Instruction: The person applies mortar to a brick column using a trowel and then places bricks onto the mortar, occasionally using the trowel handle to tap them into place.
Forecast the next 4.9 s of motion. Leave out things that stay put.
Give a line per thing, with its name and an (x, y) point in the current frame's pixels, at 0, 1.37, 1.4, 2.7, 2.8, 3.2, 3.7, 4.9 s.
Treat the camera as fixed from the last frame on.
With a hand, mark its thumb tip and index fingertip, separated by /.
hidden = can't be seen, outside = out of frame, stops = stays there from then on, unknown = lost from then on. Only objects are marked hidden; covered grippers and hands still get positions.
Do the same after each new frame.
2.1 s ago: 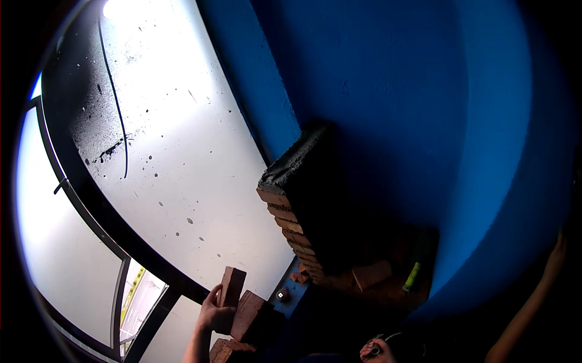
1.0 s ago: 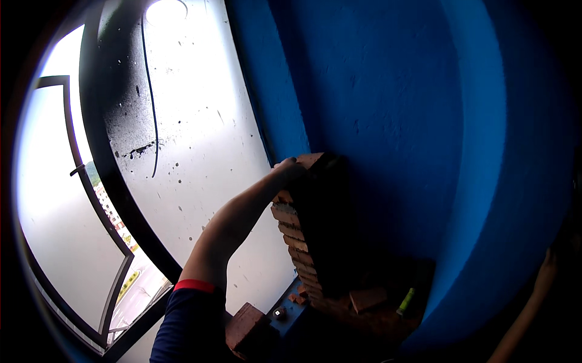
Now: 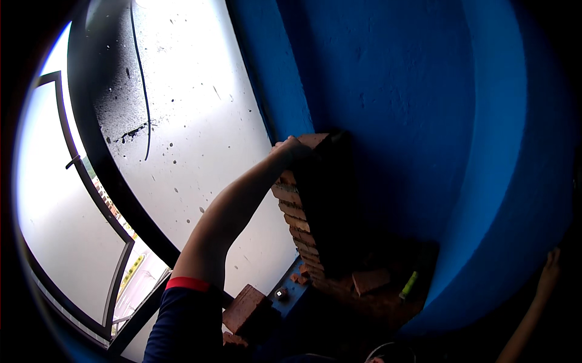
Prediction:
full red brick: (311, 145) (330, 302) (331, 303) (312, 145) (317, 142) (314, 145) (316, 144) (287, 160)
metal brick trowel: hidden (381, 280) (388, 282) (396, 337) (394, 337) (378, 337) (366, 346) (360, 207)
left hand: (327, 163)/(330, 136) (279, 331)/(300, 241) (247, 319)/(286, 226) (313, 156)/(297, 138) (320, 152)/(303, 136) (326, 155)/(295, 140) (324, 158)/(295, 142) (329, 302)/(329, 298)
right hand: (513, 288)/(510, 288) (376, 327)/(368, 333) (379, 327)/(373, 334) (467, 328)/(468, 319) (548, 258)/(552, 250) (552, 250)/(557, 243) (555, 249)/(559, 243) (374, 256)/(383, 258)

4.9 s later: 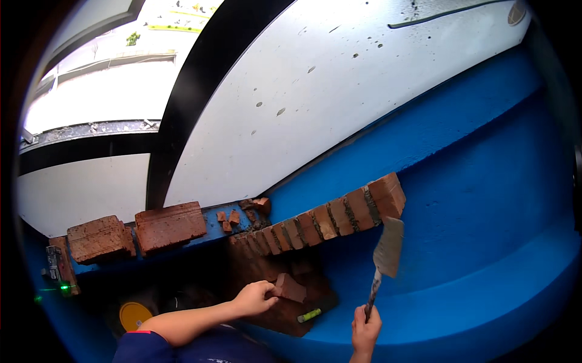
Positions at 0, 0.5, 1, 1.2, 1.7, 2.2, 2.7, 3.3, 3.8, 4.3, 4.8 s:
metal brick trowel: (380, 270) (381, 242) (381, 241) (388, 243) (427, 204) (418, 196) (424, 200) (423, 198) (420, 198) (410, 202) (439, 189)
left hand: (276, 300)/(276, 295) (263, 292)/(261, 288) (259, 289)/(258, 285) (262, 285)/(262, 279) (397, 230)/(381, 178) (392, 225)/(382, 178) (392, 224)/(383, 178) (396, 240)/(391, 193) (389, 251)/(386, 210) unknown
right hand: (359, 308)/(359, 311) (379, 280)/(373, 289) (381, 280)/(374, 290) (387, 283)/(378, 291) (427, 241)/(432, 227) (421, 229)/(423, 216) (421, 234)/(424, 223) (425, 232)/(428, 221) (422, 233)/(424, 222) (415, 234)/(417, 224) (442, 224)/(444, 215)

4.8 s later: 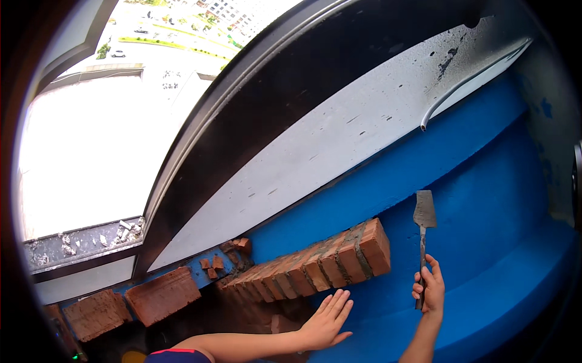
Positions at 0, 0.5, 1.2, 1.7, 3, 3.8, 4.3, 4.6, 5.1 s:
metal brick trowel: (423, 234) (406, 235) (403, 236) (409, 243) (406, 242) (419, 245) (415, 249) stops
left hand: (353, 332)/(351, 301) (294, 349)/(298, 330) (282, 343)/(281, 325) (279, 340)/(278, 322) (383, 291)/(391, 263) (383, 292)/(391, 264) unknown
right hand: (426, 267)/(427, 256) (420, 253)/(417, 266) (419, 249)/(417, 263) (430, 254)/(427, 271) (423, 255)/(422, 272) (435, 258)/(435, 274) (434, 259)/(436, 276) (437, 259)/(439, 275) (433, 263)/(435, 279)

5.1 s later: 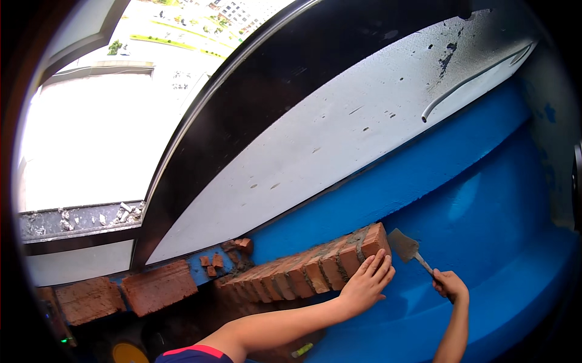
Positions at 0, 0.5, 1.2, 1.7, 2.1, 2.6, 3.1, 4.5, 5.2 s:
metal brick trowel: (418, 257) (411, 218) (382, 221) (419, 222) (401, 297) (308, 226) (350, 228) (237, 278) (232, 360)
right hand: (435, 269)/(437, 286) (441, 219)/(444, 224) (396, 220)/(399, 223) (433, 238)/(437, 246) (374, 320)/(367, 318) (250, 339)/(256, 326) outside (240, 347)/(234, 345) outside

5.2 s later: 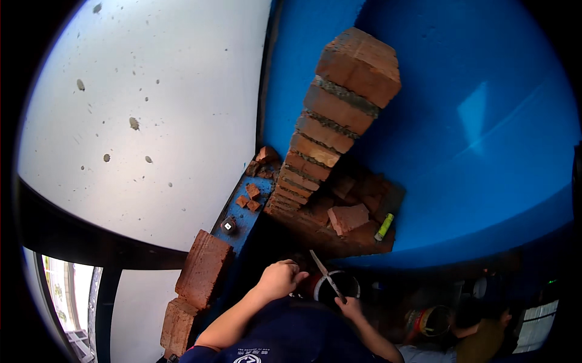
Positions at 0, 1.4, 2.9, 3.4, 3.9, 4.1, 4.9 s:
metal brick trowel: (326, 275) hidden (367, 291) (363, 280) (383, 268) (324, 285) (344, 278)
broken half brick: (348, 219) (327, 210) (481, 119) (317, 278) (293, 292) (290, 286) (283, 293)
left hand: (306, 275)/(294, 277) (323, 225)/(319, 198) (467, 119)/(452, 89) (321, 280)/(318, 273) (301, 294)/(295, 287) (295, 293)/(290, 286) (270, 284)/(284, 275)
right hand: (335, 298)/(341, 301) (339, 315)/(338, 318) (367, 319)/(361, 321) (375, 311)/(371, 316) (382, 304)/(378, 312) (347, 306)/(351, 309) (355, 303)/(354, 308)

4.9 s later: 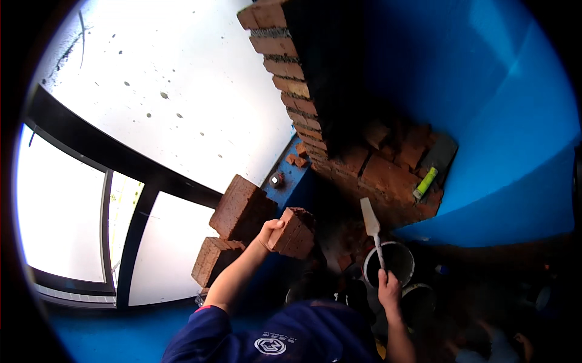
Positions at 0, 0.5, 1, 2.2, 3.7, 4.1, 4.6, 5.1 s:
metal brick trowel: (376, 239) (381, 263) hidden hidden (380, 213) (367, 223) (366, 223) (382, 232)
broken half brick: (294, 233) (237, 97) outside outside (320, 195) (320, 187) (315, 187) (334, 139)
left hand: (282, 221)/(303, 218) (185, 78)/(239, 71) outside outside (346, 213)/(347, 190) (344, 206)/(347, 185) (344, 208)/(344, 180) (347, 168)/(348, 93)
right hand: (382, 271)/(382, 277) (377, 289)/(375, 290) (381, 290)/(377, 295) (381, 278)/(375, 284) (373, 259)/(376, 266) (365, 259)/(367, 268) (365, 255)/(366, 265) (375, 273)/(373, 280)

